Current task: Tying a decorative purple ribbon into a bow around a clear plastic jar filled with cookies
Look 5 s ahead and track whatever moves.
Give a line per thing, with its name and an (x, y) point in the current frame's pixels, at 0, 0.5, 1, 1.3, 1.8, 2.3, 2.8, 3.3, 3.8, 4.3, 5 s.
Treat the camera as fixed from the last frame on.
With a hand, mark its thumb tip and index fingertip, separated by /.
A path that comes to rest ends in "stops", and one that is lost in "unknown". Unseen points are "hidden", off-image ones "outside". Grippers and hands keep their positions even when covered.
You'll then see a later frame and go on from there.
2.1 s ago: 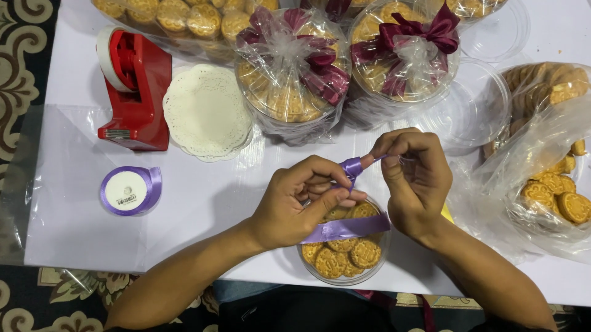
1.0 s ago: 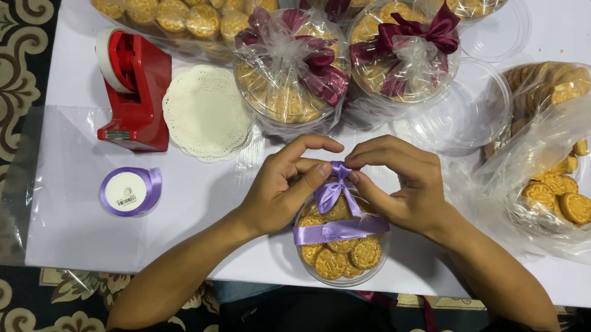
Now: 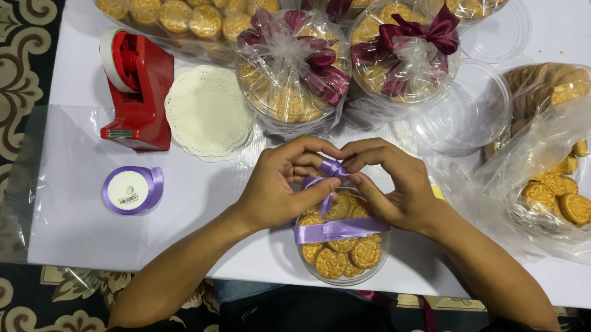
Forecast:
purple satin ribbon bow: (328, 177) (324, 193) (327, 209) (316, 225) (324, 204) (323, 211) (324, 203) (319, 223) (335, 200) (334, 188) (338, 167)
left hand: (338, 183)/(341, 152) (333, 195)/(346, 148) (337, 194)/(350, 150) (342, 210)/(355, 157) (331, 187)/(345, 154) (335, 192)/(342, 165) (338, 188)/(343, 142) (344, 204)/(348, 143) (335, 198)/(344, 161) (338, 180)/(336, 153) (332, 164)/(333, 152)
right hand: (351, 171)/(348, 168) (334, 203)/(338, 180) (339, 205)/(334, 184) (336, 215)/(336, 200) (340, 205)/(330, 180) (337, 209)/(332, 194) (335, 194)/(332, 184) (337, 197)/(339, 198) (363, 203)/(336, 178) (353, 175)/(338, 167) (351, 171)/(361, 144)

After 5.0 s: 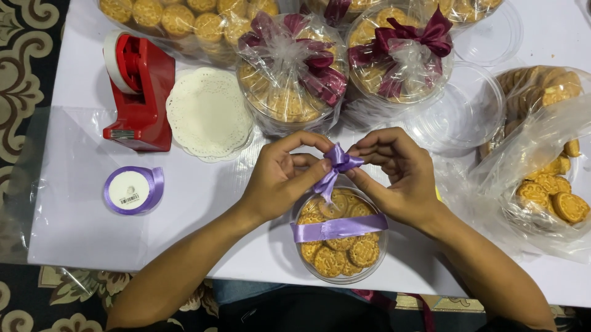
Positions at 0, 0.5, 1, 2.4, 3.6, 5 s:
purple satin ribbon bow: (336, 166) (338, 165) (341, 175) (347, 179) (348, 153) (336, 154)
left hand: (331, 163)/(331, 151) (295, 141)/(325, 146) (335, 169)/(325, 161) (342, 174)/(348, 176) (330, 160)/(321, 157) (344, 172)/(339, 149)
right hand: (348, 170)/(358, 143) (359, 162)/(362, 156) (360, 166)/(364, 157) (350, 164)/(360, 165) (331, 198)/(364, 147) (344, 174)/(350, 147)

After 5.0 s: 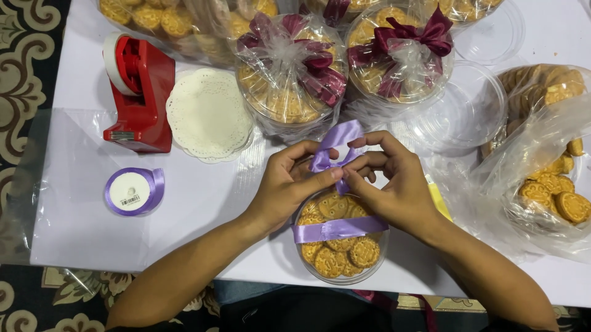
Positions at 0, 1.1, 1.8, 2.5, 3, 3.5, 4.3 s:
purple satin ribbon bow: (336, 155) (331, 159) (334, 166) (334, 176) (340, 192) (330, 190) (339, 176)
left hand: (344, 174)/(338, 150) (332, 164)/(319, 142) (339, 175)/(319, 144) (338, 184)/(334, 163) (333, 197)/(338, 186) (337, 199)/(341, 188) (342, 187)/(340, 144)
right hand: (343, 175)/(350, 148) (356, 188)/(358, 169) (361, 170)/(356, 154) (360, 173)/(351, 147) (358, 185)/(358, 185) (348, 191)/(349, 193) (357, 171)/(358, 184)

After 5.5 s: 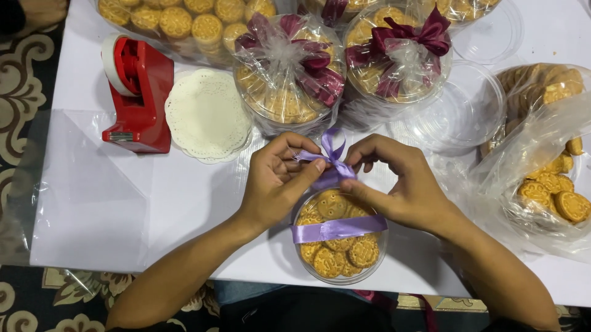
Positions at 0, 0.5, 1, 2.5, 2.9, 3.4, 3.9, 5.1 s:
purple satin ribbon bow: (332, 163) (345, 165) (336, 168) (336, 162) (336, 175) (348, 207) (343, 183) (340, 188)
left hand: (322, 160)/(318, 148) (341, 192)/(332, 147) (337, 170)/(332, 163) (329, 166)/(321, 151) (331, 175)/(329, 162) (343, 221)/(343, 198) (338, 191)/(342, 178) (341, 192)/(342, 183)
right hand: (339, 187)/(349, 166) (368, 149)/(362, 150) (370, 153)/(360, 159) (329, 199)/(345, 151) (355, 191)/(347, 154) (355, 186)/(351, 190) (363, 168)/(360, 161) (353, 177)/(354, 183)

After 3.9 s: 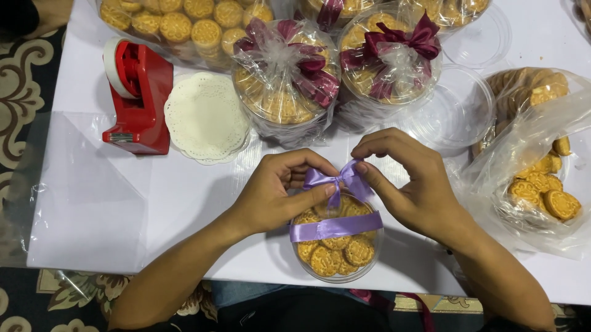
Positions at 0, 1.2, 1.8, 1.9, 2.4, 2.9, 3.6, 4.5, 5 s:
purple satin ribbon bow: (339, 180) (336, 185) (342, 231) (342, 232) (343, 229) (344, 217) (341, 203) (337, 206) (332, 201)
clear cookie jar with purple ribbon band: (336, 234) (336, 234) (336, 234) (336, 234) (339, 234) (340, 220) (335, 208) stops
left hand: (334, 188)/(338, 175) (337, 189)/(338, 181) (338, 235)/(337, 229) (336, 233)/(336, 229) (337, 236)/(337, 230) (336, 218)/(343, 206) (332, 207)/(329, 202) (332, 205)/(332, 200) (330, 213)/(334, 194)
right hand: (358, 165)/(355, 159) (348, 174)/(349, 180) (344, 230)/(341, 228) (347, 227)/(341, 224) (362, 204)/(354, 197) (345, 273)/(356, 176) (353, 229)/(361, 231) (359, 227)/(357, 230) (338, 204)/(338, 193)

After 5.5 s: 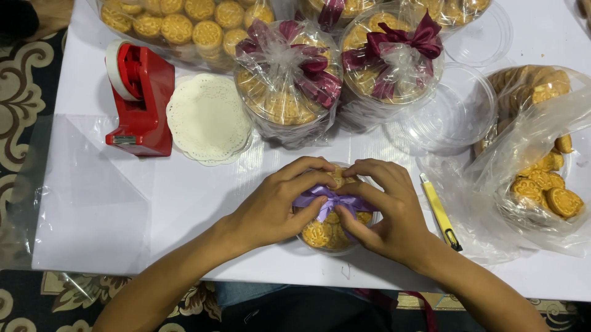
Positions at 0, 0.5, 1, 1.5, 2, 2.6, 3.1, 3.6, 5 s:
left hand: (324, 199)/(336, 182) (323, 215)/(328, 202) (328, 213)/(331, 202) (331, 212)/(328, 203) (110, 119)/(117, 119) (114, 124)/(128, 127) (124, 154)/(123, 167) (116, 152)/(127, 162) (333, 209)/(342, 164)
right hand: (337, 206)/(338, 190) (339, 206)/(339, 203) (338, 209)/(339, 205) (338, 207)/(339, 204) (338, 210)/(337, 205) (339, 210)/(338, 204) (339, 209)/(338, 204) (338, 208)/(337, 204) (345, 174)/(349, 159)

